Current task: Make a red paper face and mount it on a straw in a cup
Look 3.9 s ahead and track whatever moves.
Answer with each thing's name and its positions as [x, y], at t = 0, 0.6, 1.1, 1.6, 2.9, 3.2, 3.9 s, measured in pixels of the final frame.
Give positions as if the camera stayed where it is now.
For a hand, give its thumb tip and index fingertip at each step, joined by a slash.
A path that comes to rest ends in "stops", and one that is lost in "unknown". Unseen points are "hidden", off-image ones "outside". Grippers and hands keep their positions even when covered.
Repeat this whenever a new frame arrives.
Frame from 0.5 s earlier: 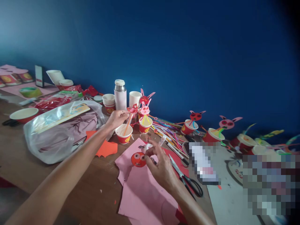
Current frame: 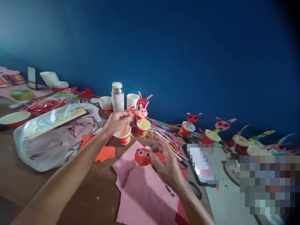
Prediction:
round red paper face: [143, 157] [129, 156] [124, 155] [128, 148] [130, 139] stops
red paper cup with orange straws: [123, 136] [122, 145] [124, 151] [128, 156] [132, 159] stops
left hand: [133, 118]/[132, 118] [135, 128]/[135, 126] [132, 134]/[131, 133] [129, 138]/[129, 136] [132, 144]/[134, 141] unknown
right hand: [152, 153]/[153, 136] [139, 152]/[138, 136] [131, 150]/[130, 137] [135, 143]/[137, 131] [136, 135]/[135, 123] stops

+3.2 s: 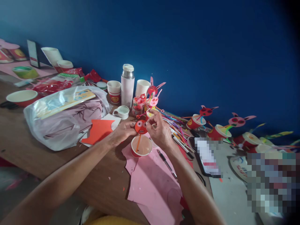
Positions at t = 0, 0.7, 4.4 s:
round red paper face: [141, 127] [140, 128] [132, 135]
right hand: [148, 124]/[148, 112] [147, 125]/[147, 111] [134, 133]/[124, 115]

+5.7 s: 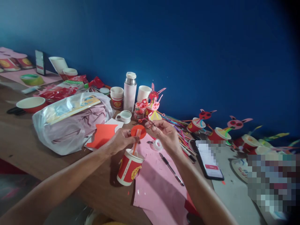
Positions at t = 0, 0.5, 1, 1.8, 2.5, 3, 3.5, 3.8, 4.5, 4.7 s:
right hand: [151, 127]/[152, 128] [140, 132]/[147, 139] [138, 132]/[147, 137] [137, 132]/[146, 136] [137, 131]/[145, 134] [136, 131]/[144, 130] [141, 131]/[145, 132] [143, 132]/[144, 136] [146, 132]/[147, 136] [145, 131]/[147, 134]

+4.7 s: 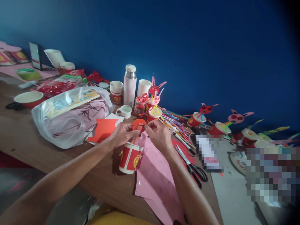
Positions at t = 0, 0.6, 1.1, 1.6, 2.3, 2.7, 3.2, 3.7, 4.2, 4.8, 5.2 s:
red paper cup with orange straws: [130, 158] [131, 160] [131, 161] [132, 161] [133, 161] [133, 160] [134, 160] [137, 159] [138, 162] [141, 164] [140, 166]
right hand: [146, 125]/[147, 128] [144, 125]/[143, 127] [144, 128]/[142, 131] [145, 127]/[142, 129] [147, 127]/[144, 128] [143, 127]/[141, 125] [141, 127]/[140, 130] [143, 126]/[141, 126] [143, 127]/[141, 127] [145, 126]/[143, 127] [142, 128]/[140, 129]

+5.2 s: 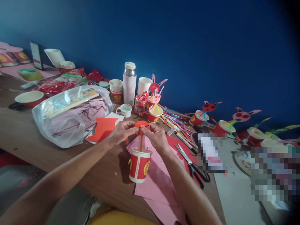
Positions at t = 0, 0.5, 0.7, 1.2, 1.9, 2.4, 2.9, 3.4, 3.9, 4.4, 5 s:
round red paper face: [142, 126] [141, 126] [142, 126] [143, 126] [142, 126] [139, 123] [139, 123] [137, 125] [137, 125] [138, 125] [133, 124]
red paper cup with orange straws: [140, 166] [140, 163] [140, 163] [142, 164] [140, 164] [141, 159] [142, 158] [141, 159] [140, 162] stops
right hand: [142, 127]/[140, 128] [141, 128]/[139, 128] [142, 127]/[140, 127] [143, 127]/[141, 127] [142, 128]/[140, 128] [143, 126]/[141, 123] [141, 128]/[140, 131] [139, 130]/[139, 133] [143, 129]/[141, 134] [143, 128]/[141, 134] [177, 151]/[172, 148]

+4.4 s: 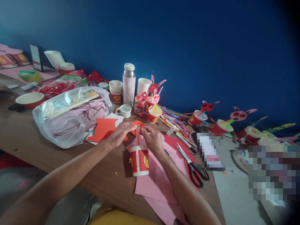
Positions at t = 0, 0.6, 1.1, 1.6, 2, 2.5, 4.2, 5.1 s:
round red paper face: [137, 125] [133, 124] [134, 123] [134, 126] [134, 128] [134, 129] [138, 132] [139, 134]
red paper cup with orange straws: [139, 161] [138, 161] [140, 160] [139, 162] [138, 163] [138, 165] [142, 166] [142, 167]
black-handled scissors: [190, 162] [190, 162] [192, 166] [191, 167] [191, 166] [194, 170] [139, 149] [134, 150]
right hand: [142, 128]/[141, 134] [176, 150]/[171, 147] [191, 165]/[184, 159] [189, 164]/[186, 159] [196, 169]/[192, 161] [200, 175]/[194, 164] [149, 153]/[148, 146] [148, 153]/[148, 146]

